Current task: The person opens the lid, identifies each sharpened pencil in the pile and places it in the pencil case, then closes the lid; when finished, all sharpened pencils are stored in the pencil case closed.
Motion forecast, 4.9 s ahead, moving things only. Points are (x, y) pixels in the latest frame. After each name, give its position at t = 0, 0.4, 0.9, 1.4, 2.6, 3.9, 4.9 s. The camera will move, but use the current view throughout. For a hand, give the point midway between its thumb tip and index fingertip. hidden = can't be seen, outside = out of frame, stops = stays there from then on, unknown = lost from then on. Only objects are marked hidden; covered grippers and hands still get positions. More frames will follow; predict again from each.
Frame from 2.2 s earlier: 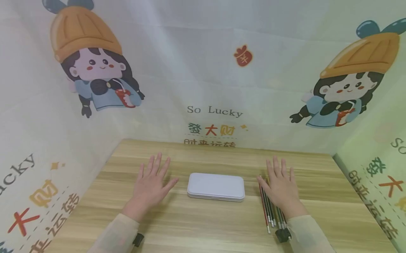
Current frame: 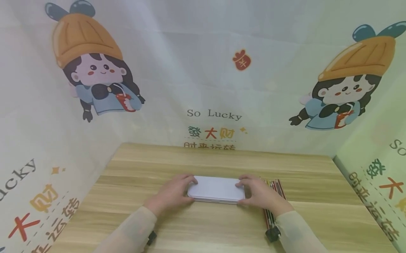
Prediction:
right hand: (230, 189) (231, 190) (230, 190) (230, 189) (230, 189) (231, 176) (236, 164)

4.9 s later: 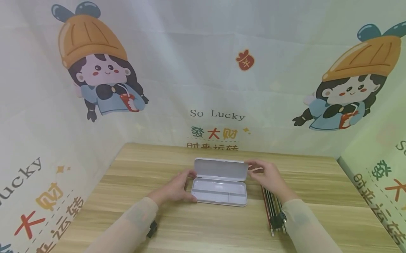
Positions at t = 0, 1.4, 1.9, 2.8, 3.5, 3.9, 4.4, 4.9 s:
right hand: (239, 164) (236, 165) (240, 164) (260, 173) (274, 185) (274, 189) stops

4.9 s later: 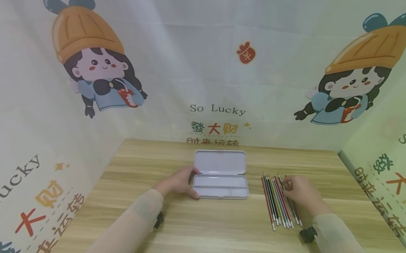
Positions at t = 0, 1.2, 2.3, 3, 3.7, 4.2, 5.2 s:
blue striped pencil: (288, 200) (289, 198) (272, 187) (255, 183) (234, 180) (223, 181) (220, 182)
right hand: (273, 183) (271, 181) (255, 180) (239, 178) (222, 177) (212, 177) (216, 175)

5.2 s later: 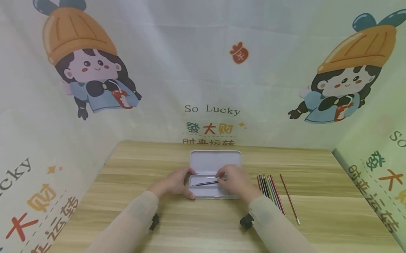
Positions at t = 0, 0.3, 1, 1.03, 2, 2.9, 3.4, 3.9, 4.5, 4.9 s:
red striped pencil: hidden hidden hidden hidden (277, 200) (277, 200) (278, 200) (279, 199) (282, 197) (275, 190)
right hand: (212, 176) (219, 176) (242, 174) (243, 174) (265, 180) (263, 183) (262, 183) (262, 182) (260, 180) (255, 182)

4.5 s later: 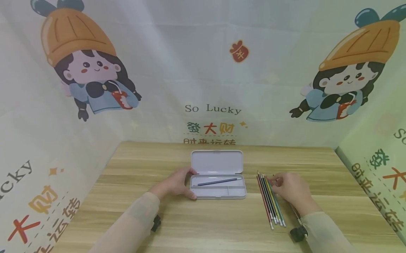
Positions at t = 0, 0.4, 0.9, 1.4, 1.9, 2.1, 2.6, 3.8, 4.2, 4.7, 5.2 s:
red striped pencil: (284, 196) (277, 189) (267, 189) (254, 185) (242, 182) (237, 182) (225, 181) (219, 182) stops
right hand: (262, 180) (256, 181) (245, 182) (235, 181) (224, 179) (220, 179) (210, 177) (209, 178) (213, 178) (223, 179) (234, 179)

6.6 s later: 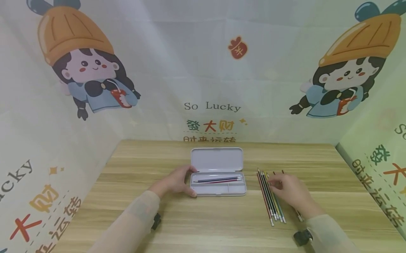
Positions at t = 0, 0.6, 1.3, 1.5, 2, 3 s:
green striped pencil: (277, 200) (280, 199) (282, 196) (282, 195) (277, 192) (248, 182)
right hand: (259, 180) (263, 181) (264, 180) (263, 179) (257, 178) (233, 176)

